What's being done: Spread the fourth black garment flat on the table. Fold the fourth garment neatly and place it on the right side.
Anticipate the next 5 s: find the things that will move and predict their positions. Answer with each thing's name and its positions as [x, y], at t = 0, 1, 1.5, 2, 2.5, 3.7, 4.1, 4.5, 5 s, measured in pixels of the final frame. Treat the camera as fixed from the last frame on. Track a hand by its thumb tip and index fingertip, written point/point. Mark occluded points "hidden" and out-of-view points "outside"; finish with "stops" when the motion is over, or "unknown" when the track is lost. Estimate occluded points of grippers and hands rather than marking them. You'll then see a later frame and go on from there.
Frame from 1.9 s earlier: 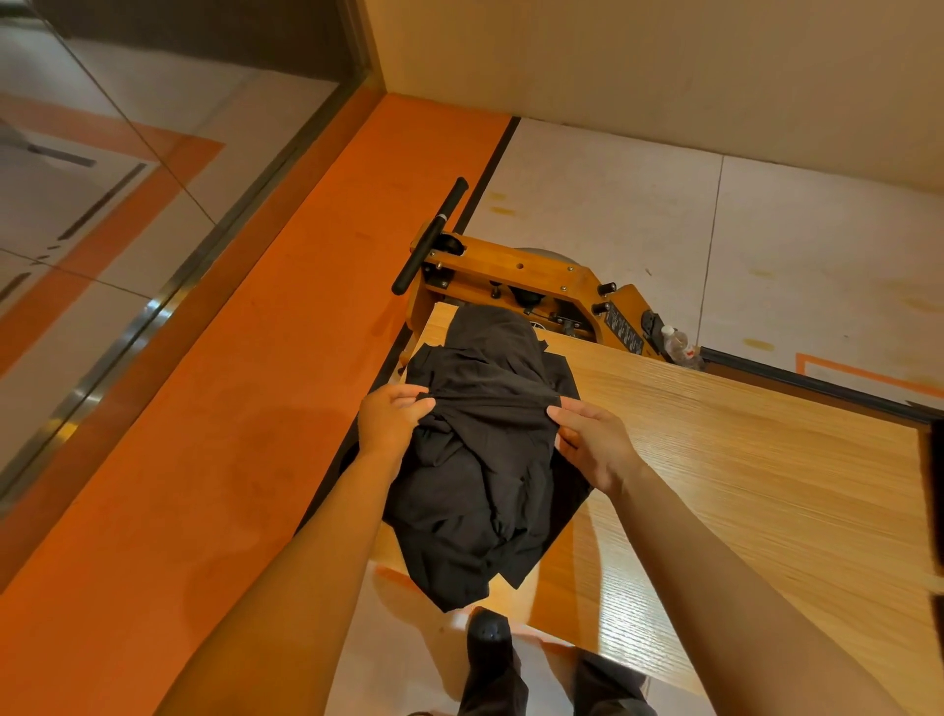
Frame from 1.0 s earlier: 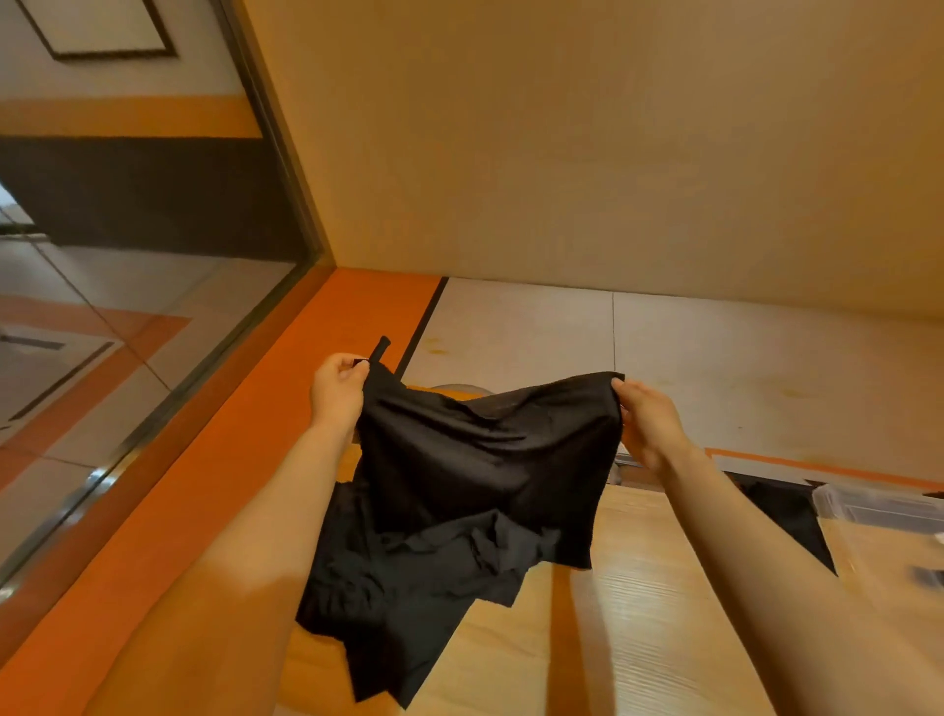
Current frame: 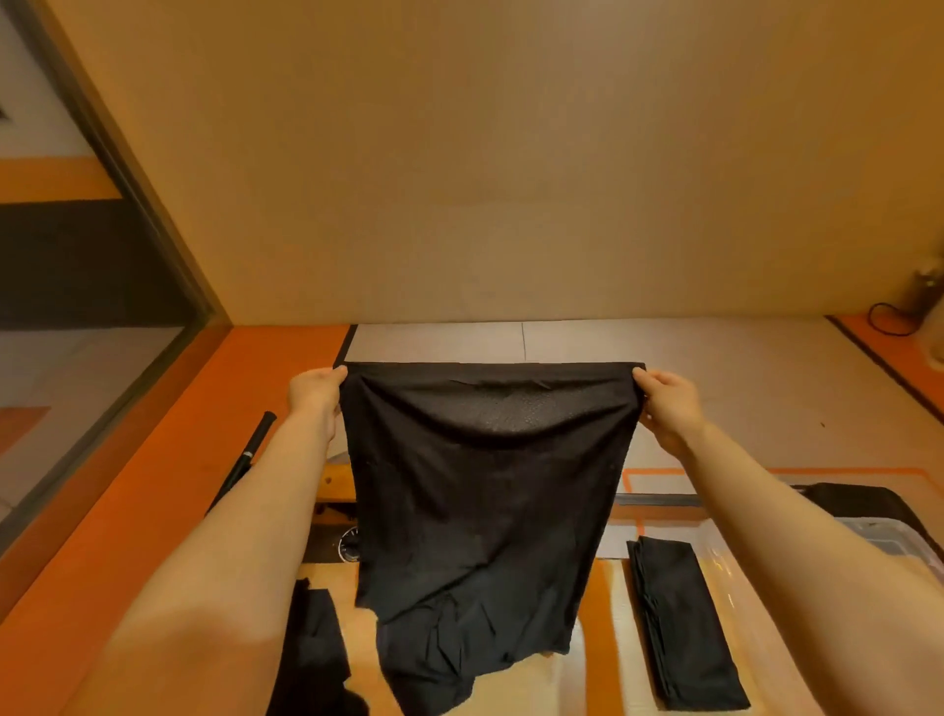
black sleeveless shirt: [484, 502] [489, 566] [477, 690] outside outside [492, 687] [486, 671] [496, 670] [490, 712]
left hand: [343, 369]/[343, 372] [317, 532]/[323, 529] outside/[306, 711] outside outside [362, 587]/[358, 594] [384, 582]/[369, 562] outside/[425, 663] outside
right hand: [635, 372]/[625, 383] [666, 551]/[650, 553] outside outside outside [638, 608]/[639, 607] [611, 596]/[629, 576] outside/[567, 672] outside

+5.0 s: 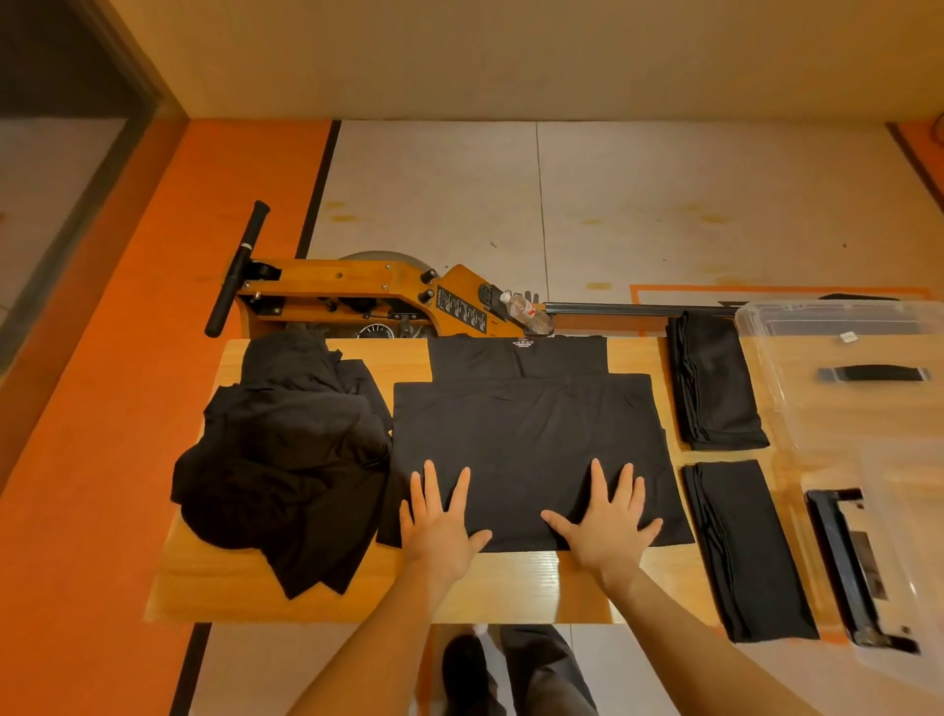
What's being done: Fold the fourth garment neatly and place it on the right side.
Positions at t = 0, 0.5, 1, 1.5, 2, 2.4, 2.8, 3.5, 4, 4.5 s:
black sleeveless shirt: [531, 450] [529, 490] [532, 509] [528, 509] [530, 507] [530, 506] [529, 487] [527, 467] [523, 460] [517, 452]
left hand: [487, 525]/[462, 464] [480, 583]/[457, 512] [474, 572]/[453, 516] [400, 440]/[393, 424] [391, 436]/[392, 451] [390, 431]/[386, 423] [385, 386]/[378, 377] [389, 357]/[382, 352] [389, 350]/[383, 346] [395, 339]/[388, 336]
right hand: [542, 504]/[599, 457] [541, 564]/[602, 515] [557, 561]/[608, 531] [648, 468]/[663, 456] [653, 448]/[657, 454] [664, 436]/[680, 429] [672, 388]/[685, 383] [655, 356]/[666, 353] [647, 353]/[655, 351] [636, 344]/[654, 337]

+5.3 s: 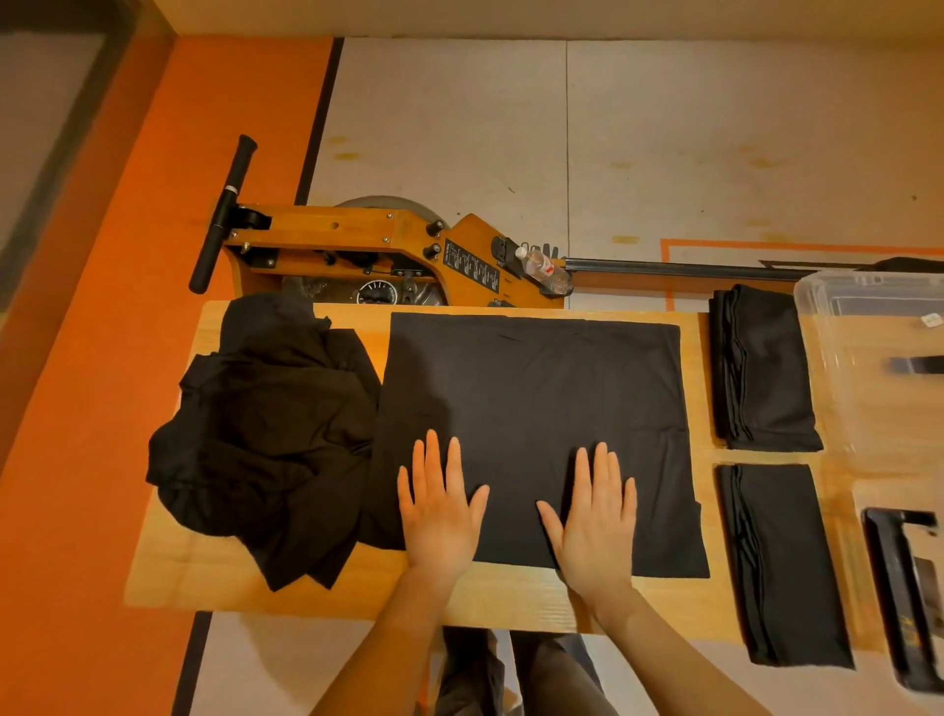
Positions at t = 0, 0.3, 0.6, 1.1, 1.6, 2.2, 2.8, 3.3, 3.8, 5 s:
black sleeveless shirt: [534, 440] [540, 463] [544, 481] [536, 484] [534, 489] [528, 510] [532, 494] [535, 480] [534, 487] [553, 482]
left hand: [479, 492]/[448, 448] [470, 530]/[439, 478] [459, 561]/[433, 505] [426, 607]/[407, 539] [396, 612]/[384, 573] [364, 620]/[366, 621] [359, 513]/[363, 506] [380, 489]/[378, 485] [436, 484]/[433, 490] [558, 540]/[558, 531]
right hand: [543, 495]/[581, 456] [551, 528]/[588, 483] [563, 558]/[600, 512] [618, 615]/[668, 562] [665, 640]/[686, 586] [697, 650]/[690, 621] [718, 566]/[727, 542] [688, 546]/[702, 528] [648, 514]/[660, 506] [575, 543]/[571, 535]

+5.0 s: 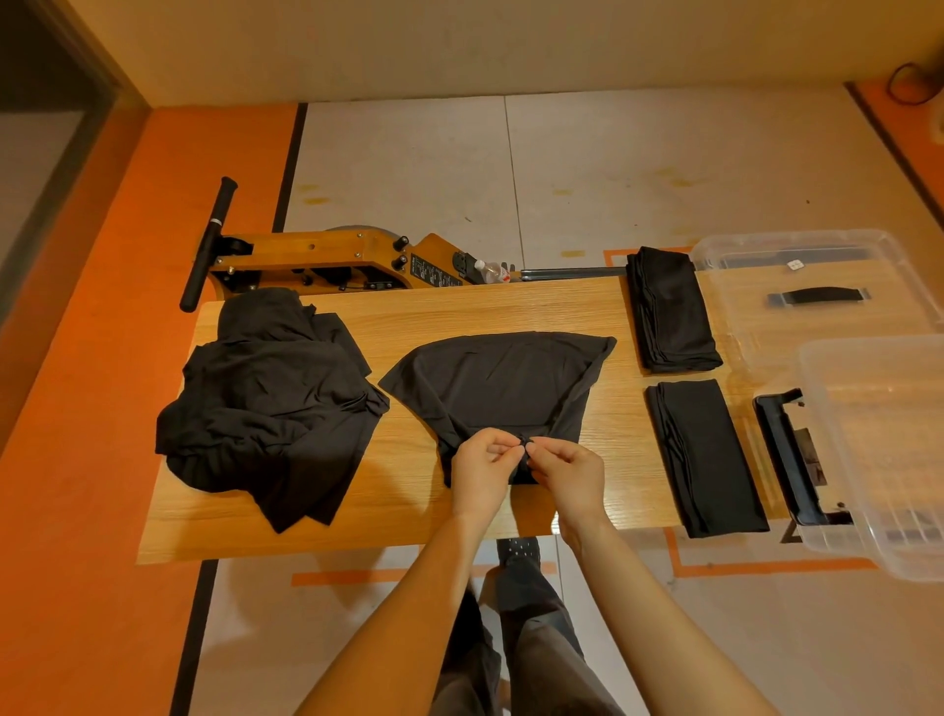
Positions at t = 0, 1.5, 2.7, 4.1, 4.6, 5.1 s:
black sleeveless shirt: [509, 399] [523, 398] [528, 323] [509, 170] [498, 340] [496, 406]
left hand: [518, 445]/[517, 439] [513, 426]/[513, 418] [437, 282]/[460, 290] [403, 110]/[402, 102] [431, 392]/[437, 389] [436, 494]/[442, 491]
right hand: [531, 445]/[528, 438] [548, 469]/[544, 460] [626, 274]/[619, 259] [615, 111]/[611, 93] [589, 395]/[579, 386] [581, 491]/[575, 480]

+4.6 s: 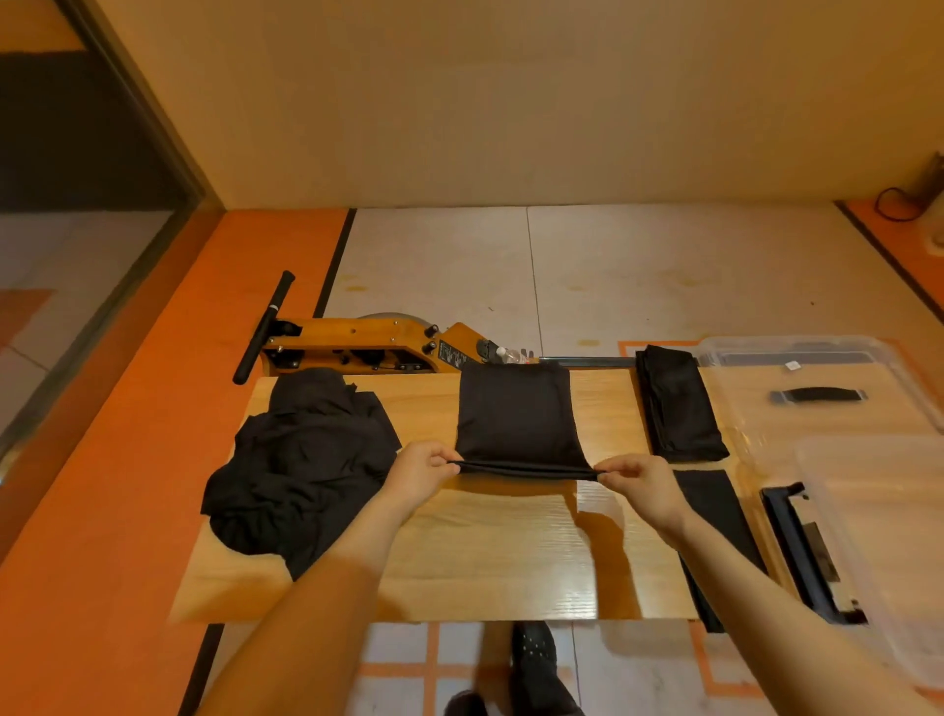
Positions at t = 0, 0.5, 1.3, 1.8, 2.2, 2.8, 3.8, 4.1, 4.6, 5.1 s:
black sleeveless shirt: [519, 422] [515, 484] [516, 499] stops
left hand: [457, 467]/[462, 465] [456, 569]/[462, 565] [467, 496]/[458, 461] [491, 447]/[473, 408] [497, 450]/[477, 414] [499, 443]/[479, 409] [495, 478]/[480, 442] [492, 498]/[476, 462] [494, 537]/[482, 497] [498, 548]/[480, 504]
right hand: [601, 478]/[593, 469] [596, 574]/[590, 562] [602, 503]/[601, 503] [568, 421]/[563, 424] [550, 415]/[557, 425] [570, 423]/[573, 432] [568, 496]/[571, 508] [581, 509]/[583, 523] [582, 562]/[590, 580] [591, 587]/[596, 601]

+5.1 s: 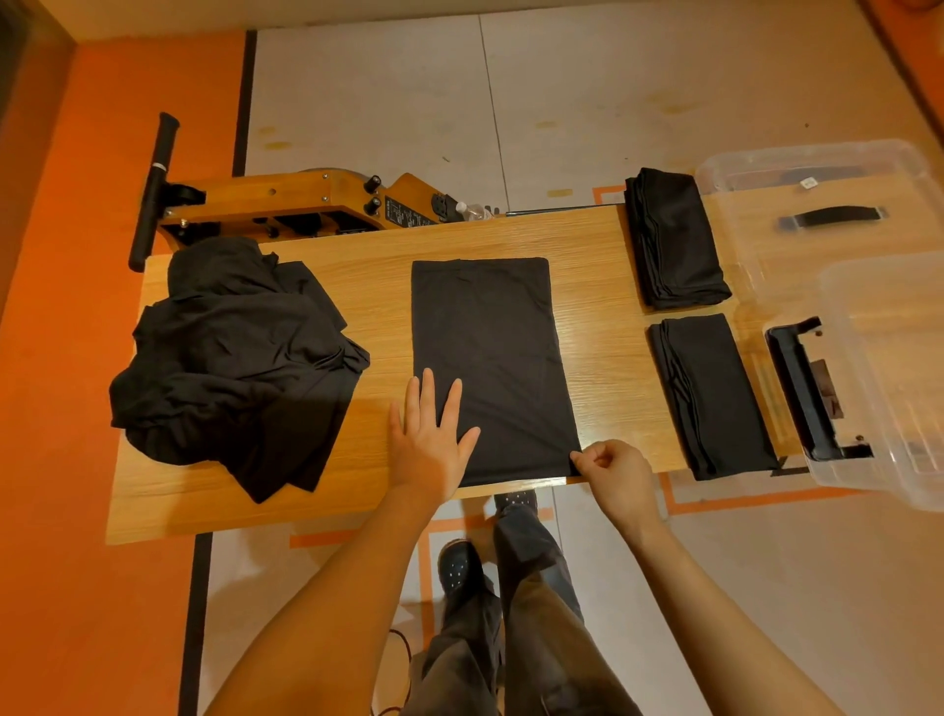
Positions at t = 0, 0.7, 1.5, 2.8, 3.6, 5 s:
black sleeveless shirt: [491, 369] [488, 370] [489, 375] [482, 341] stops
left hand: [473, 425]/[448, 381] [471, 455]/[444, 402] [436, 468]/[414, 462] [423, 394]/[423, 391] [427, 361]/[424, 364] [420, 360]/[409, 361]
right hand: [576, 452]/[582, 465] [509, 436]/[538, 385] [564, 459]/[576, 460] [555, 387]/[548, 378] [551, 354]/[550, 358] [560, 342]/[572, 335]

